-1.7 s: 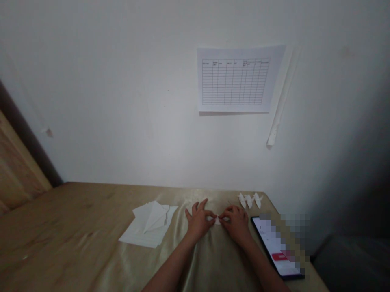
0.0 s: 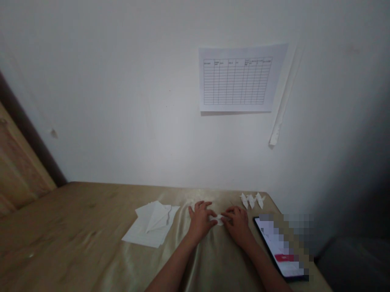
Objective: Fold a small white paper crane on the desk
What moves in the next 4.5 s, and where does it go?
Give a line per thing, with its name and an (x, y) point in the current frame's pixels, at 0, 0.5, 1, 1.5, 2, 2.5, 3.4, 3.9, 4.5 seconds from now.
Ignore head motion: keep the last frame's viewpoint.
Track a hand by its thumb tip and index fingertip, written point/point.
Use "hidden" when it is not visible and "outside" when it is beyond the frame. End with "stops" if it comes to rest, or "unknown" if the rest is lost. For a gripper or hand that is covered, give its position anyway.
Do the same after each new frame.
right hand: (224, 218)/(221, 215) (224, 216)/(222, 217) (228, 217)/(224, 218) (228, 222)/(222, 224) (228, 223)/(223, 226) (226, 220)/(224, 222) (226, 220)/(226, 223) (226, 220)/(226, 221) (227, 221)/(223, 219)

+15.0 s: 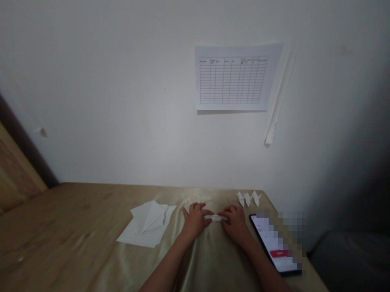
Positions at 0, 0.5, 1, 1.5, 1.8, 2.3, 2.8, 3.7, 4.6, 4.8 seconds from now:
left hand: (210, 221)/(213, 214) (211, 221)/(214, 214) (211, 221)/(216, 216) (213, 221)/(215, 218) (213, 218)/(214, 218) (211, 212)/(211, 206) (214, 217)/(215, 214) stops

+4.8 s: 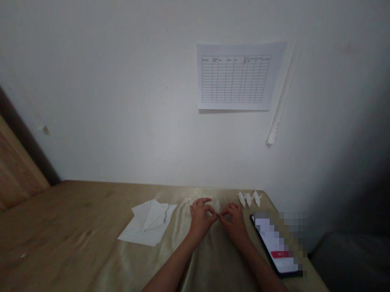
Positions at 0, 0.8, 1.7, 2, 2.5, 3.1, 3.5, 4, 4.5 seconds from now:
right hand: (219, 214)/(220, 216) (218, 214)/(217, 215) (223, 210)/(224, 210) (222, 212)/(221, 209) (223, 213)/(222, 214) (221, 213)/(220, 219) (225, 215)/(223, 217) stops

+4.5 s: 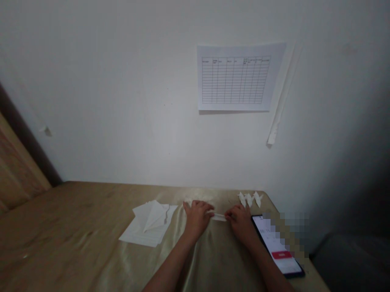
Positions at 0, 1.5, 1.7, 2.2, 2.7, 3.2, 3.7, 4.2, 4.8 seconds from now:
left hand: (213, 214)/(215, 211) (219, 214)/(219, 212) (220, 214)/(219, 213) (219, 214)/(220, 215) (221, 215)/(221, 216) (219, 217)/(222, 214) (218, 215)/(220, 215) (219, 218)/(220, 217) (217, 213)/(218, 212)

